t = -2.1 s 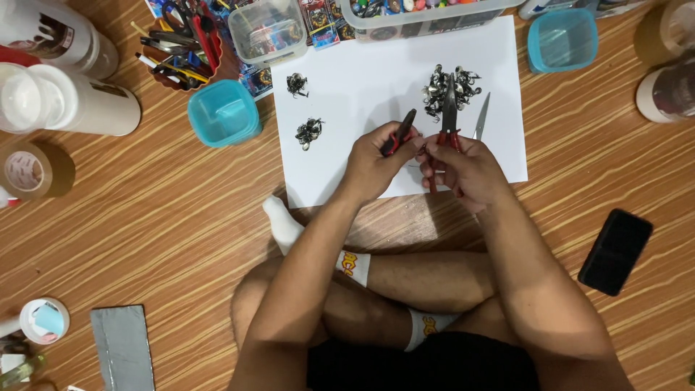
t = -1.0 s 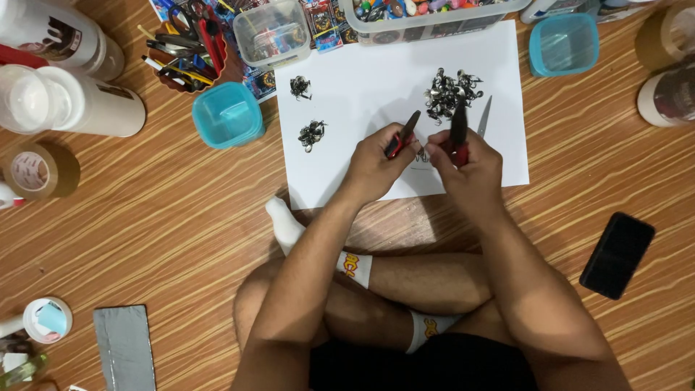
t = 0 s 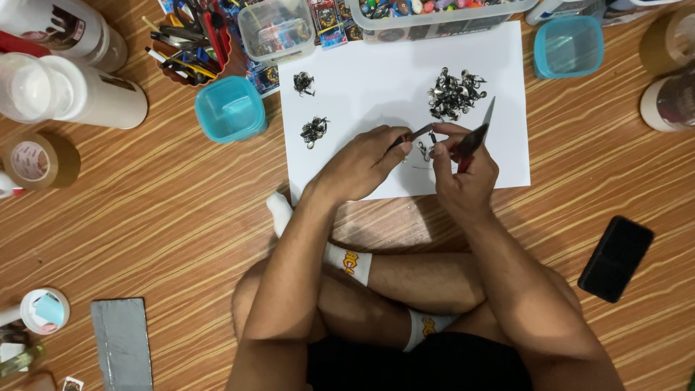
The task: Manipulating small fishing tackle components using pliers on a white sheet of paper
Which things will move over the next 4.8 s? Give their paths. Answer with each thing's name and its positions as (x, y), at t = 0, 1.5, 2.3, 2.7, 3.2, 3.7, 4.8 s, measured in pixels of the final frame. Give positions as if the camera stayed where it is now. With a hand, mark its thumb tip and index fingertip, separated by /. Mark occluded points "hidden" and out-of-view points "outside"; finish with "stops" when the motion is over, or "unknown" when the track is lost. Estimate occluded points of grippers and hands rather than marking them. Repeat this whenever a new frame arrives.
flat-nose pliers with red and black handles: (404, 139) (391, 131) (394, 134) (386, 129) (388, 131) (386, 129) (384, 126)
needle-nose pliers with red handles: (469, 144) (478, 158) (464, 161) (455, 156) (454, 154) (455, 152) (448, 153)
small fishing hook with metal spinner: (433, 139) (417, 140) (421, 146) (415, 140) (416, 142) (414, 140) (411, 136)
left hand: (401, 145)/(412, 139) (393, 139)/(380, 136) (396, 140)/(383, 139) (390, 136)/(374, 143) (392, 136)/(379, 139) (390, 137)/(375, 140) (387, 129)/(371, 139)
right hand: (443, 142)/(443, 148) (476, 169)/(462, 150) (463, 172)/(454, 154) (453, 163)/(442, 151) (454, 164)/(439, 147) (458, 163)/(444, 146) (448, 163)/(439, 148)

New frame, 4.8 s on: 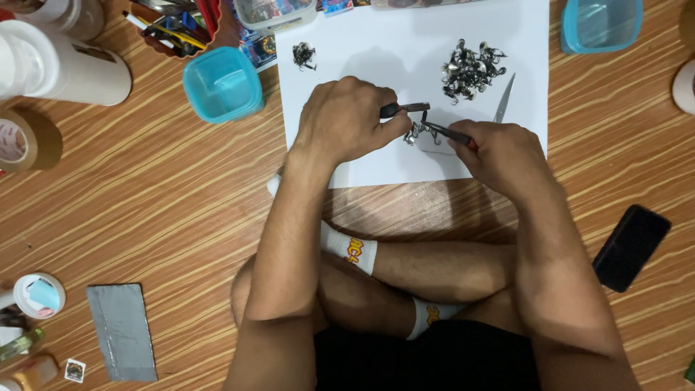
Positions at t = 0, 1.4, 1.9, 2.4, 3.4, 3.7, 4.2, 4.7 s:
flat-nose pliers with red and black handles: (395, 109) (395, 102) (394, 102) (399, 98) (410, 113) (417, 93) (430, 106) (409, 121)
needle-nose pliers with red handles: (463, 139) (430, 153) (433, 151) (427, 155) (490, 133) (511, 104) (502, 108) (490, 145)
small fishing hook with metal spinner: (424, 119) (430, 101) (432, 99) (434, 99) (448, 119) (463, 114) (462, 127) (433, 123)
left hand: (399, 113)/(380, 124) (422, 96)/(382, 115) (422, 99)/(387, 108) (427, 96)/(392, 101) (441, 110)/(402, 127) (436, 100)/(426, 83) (450, 128)/(452, 125) (422, 136)/(438, 114)
right hand: (461, 150)/(452, 133) (426, 157)/(439, 108) (435, 153)/(438, 107) (417, 162)/(445, 109) (456, 126)/(457, 125) (485, 102)/(481, 111) (481, 104)/(472, 118) (484, 156)/(477, 140)

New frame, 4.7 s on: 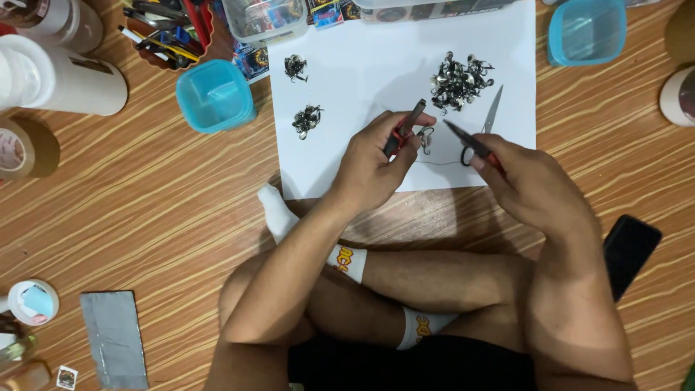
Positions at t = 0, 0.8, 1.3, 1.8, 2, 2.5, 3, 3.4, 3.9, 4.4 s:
flat-nose pliers with red and black handles: (403, 129) (407, 138) (403, 140) (391, 138) (411, 151) (405, 138) (391, 125) (384, 120) (386, 131) (402, 133)
needle-nose pliers with red handles: (484, 153) (478, 160) (469, 163) (467, 147) (460, 142) (492, 111) (435, 144) (448, 131) (441, 137) (453, 173)
small fishing hook with metal spinner: (427, 131) (428, 137) (424, 139) (429, 149) (431, 152) (461, 114) hidden hidden hidden hidden
left hand: (416, 144)/(431, 122) (422, 148)/(434, 126) (414, 151)/(429, 134) (392, 154)/(397, 124) (416, 165)/(409, 140) (419, 144)/(412, 134) (394, 131)/(402, 132) (390, 126)/(398, 127) (402, 141)/(398, 137) (418, 148)/(414, 145)
right hand: (478, 164)/(471, 148) (472, 172)/(463, 160) (462, 173)/(458, 162) (452, 157)/(446, 144) (442, 160)/(441, 154) (475, 121)/(473, 115) (435, 152)/(444, 152) (445, 147)/(453, 146) (436, 147)/(444, 145) (418, 168)/(430, 157)

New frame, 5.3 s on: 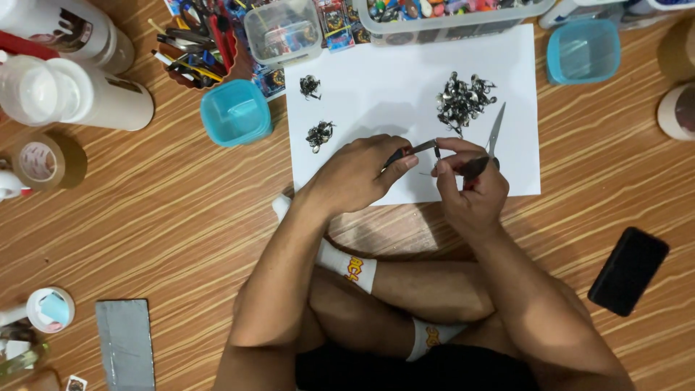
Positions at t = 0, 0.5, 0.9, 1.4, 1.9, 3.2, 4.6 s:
flat-nose pliers with red and black handles: (403, 153) (399, 153) (399, 152) (371, 132) (374, 132) (368, 130) (367, 131)
needle-nose pliers with red handles: (472, 168) (466, 169) (464, 170) (428, 183) (412, 182) (406, 189) (409, 181)
small fishing hook with metal spinner: (438, 155) (429, 156) (430, 156) (398, 138) stops
left hand: (408, 160)/(409, 154) (405, 161)/(395, 163) (407, 160)/(393, 160) (379, 136)/(365, 139) (381, 137)/(364, 146) (391, 127)/(367, 135) (389, 129)/(365, 141)
right hand: (445, 159)/(448, 165) (441, 160)/(443, 166) (439, 159)/(441, 162) (425, 190)/(426, 139) (410, 189)/(416, 139) (404, 194)/(422, 138) (411, 185)/(413, 139)

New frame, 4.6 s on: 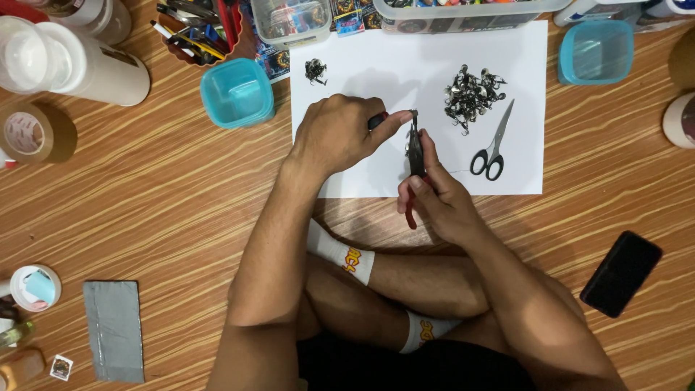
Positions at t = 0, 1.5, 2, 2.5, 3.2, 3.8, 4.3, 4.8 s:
flat-nose pliers with red and black handles: (379, 119) (369, 118) (375, 119) (377, 123) (373, 119) (399, 132) (410, 129) (417, 139)
needle-nose pliers with red handles: (417, 174) (431, 188) (426, 182) (430, 184) (468, 164) (481, 146) (486, 132) (495, 139)
small fishing hook with metal spinner: (415, 125) (406, 123) (411, 126) (413, 129) (411, 123) (437, 134) (447, 142) (443, 145)
left hand: (402, 119)/(375, 131) (394, 116)/(368, 124) (399, 120)/(370, 130) (403, 124)/(372, 135) (397, 115)/(371, 130) (420, 132)/(398, 145) (431, 133)/(432, 137) (432, 157)/(440, 130)
right hand: (419, 179)/(424, 131) (439, 192)/(434, 140) (433, 183)/(424, 138) (421, 188)/(421, 133) (461, 177)/(447, 138) (449, 146)/(449, 143) (463, 138)/(459, 142) (476, 151)/(472, 126)

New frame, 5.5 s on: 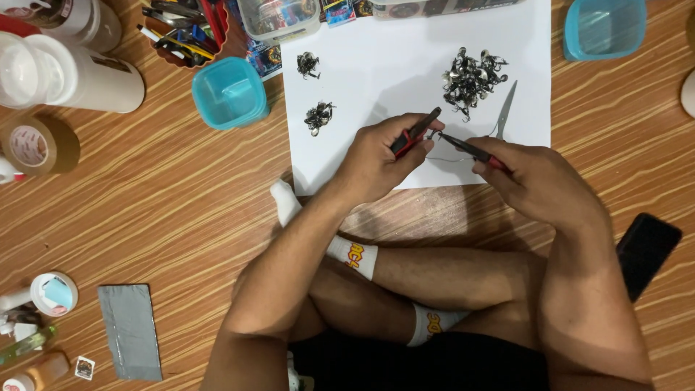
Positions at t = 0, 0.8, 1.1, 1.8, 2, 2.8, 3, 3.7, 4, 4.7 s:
flat-nose pliers with red and black handles: (413, 134) (408, 134) (405, 132) (391, 122) (418, 135) (398, 116) (396, 115) (397, 131) (403, 136) (407, 115)
needle-nose pliers with red handles: (484, 157) (475, 158) (466, 161) (473, 143) (472, 136) (482, 108) (433, 134) (464, 123) (471, 116) (502, 125)
left hand: (430, 145)/(437, 126) (420, 146)/(436, 129) (412, 145)/(429, 131) (396, 143)/(404, 109) (423, 158)/(424, 123) (412, 126)/(406, 114) (410, 125)/(405, 115) (398, 142)/(393, 142) (408, 147)/(400, 145) (413, 123)/(412, 121)
right hand: (483, 173)/(470, 148) (474, 175)/(456, 149) (459, 174)/(449, 161) (457, 158)/(453, 143) (450, 148)/(451, 133) (463, 125)/(471, 121) (426, 151)/(432, 142) (467, 140)/(467, 127) (470, 132)/(469, 114) (484, 132)/(480, 125)

